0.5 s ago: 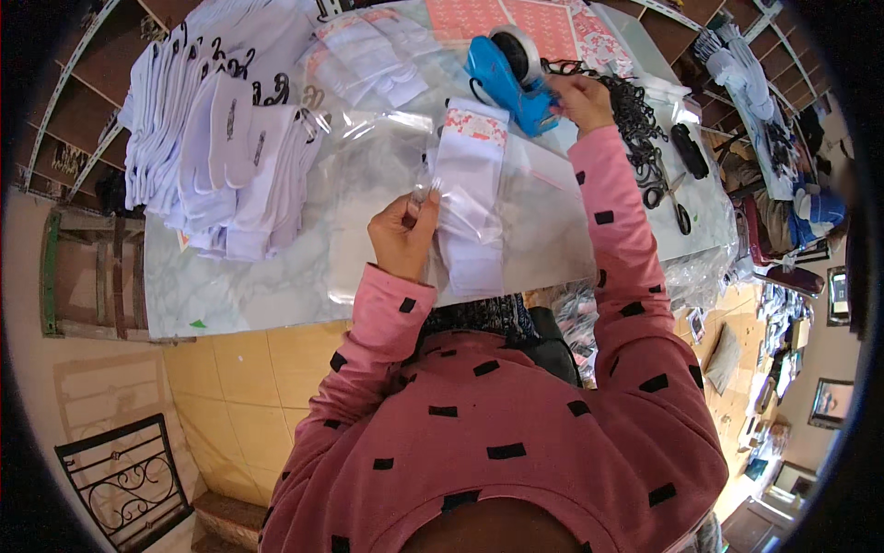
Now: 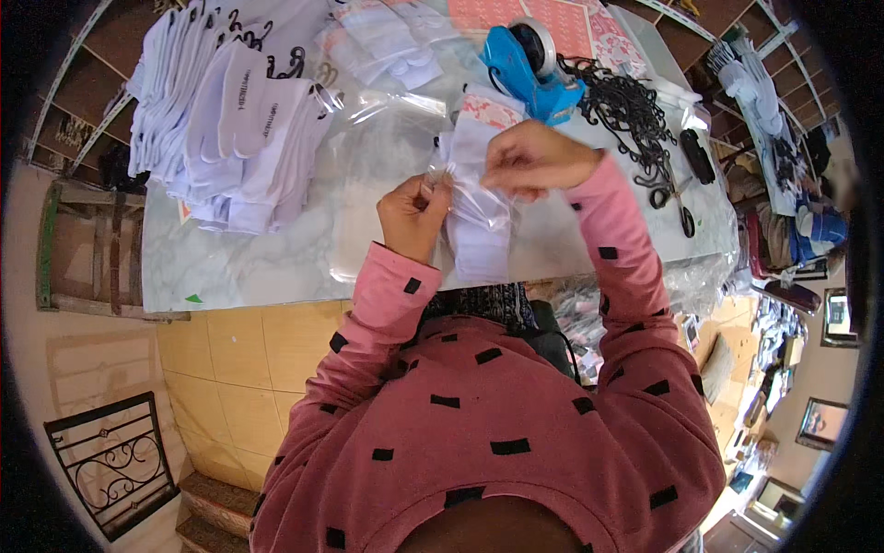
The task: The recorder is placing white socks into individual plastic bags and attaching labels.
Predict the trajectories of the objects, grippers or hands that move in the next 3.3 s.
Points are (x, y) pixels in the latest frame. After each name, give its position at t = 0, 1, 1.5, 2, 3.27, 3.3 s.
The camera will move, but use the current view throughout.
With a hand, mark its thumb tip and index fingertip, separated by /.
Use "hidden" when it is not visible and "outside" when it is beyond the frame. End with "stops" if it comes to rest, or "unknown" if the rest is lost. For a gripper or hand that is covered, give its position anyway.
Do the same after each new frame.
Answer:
bagged white socks with pink label: (481, 171) (599, 51) (382, 18) stops
white socks with black hook: hidden (478, 204) (478, 204) (478, 204) (494, 228) (492, 228)
empty clear plastic bag: hidden (392, 194) (409, 173) (415, 186) (387, 168) (387, 168)
left hand: (447, 182)/(443, 202) (348, 35)/(350, 23) (380, 162)/(378, 160) (425, 218)/(430, 193) (464, 168)/(454, 151) (457, 168)/(449, 149)
right hand: (495, 184)/(508, 179) (646, 82)/(639, 55) (446, 11)/(453, 14) (489, 110)/(500, 61) (512, 167)/(502, 152) (513, 164)/(503, 151)

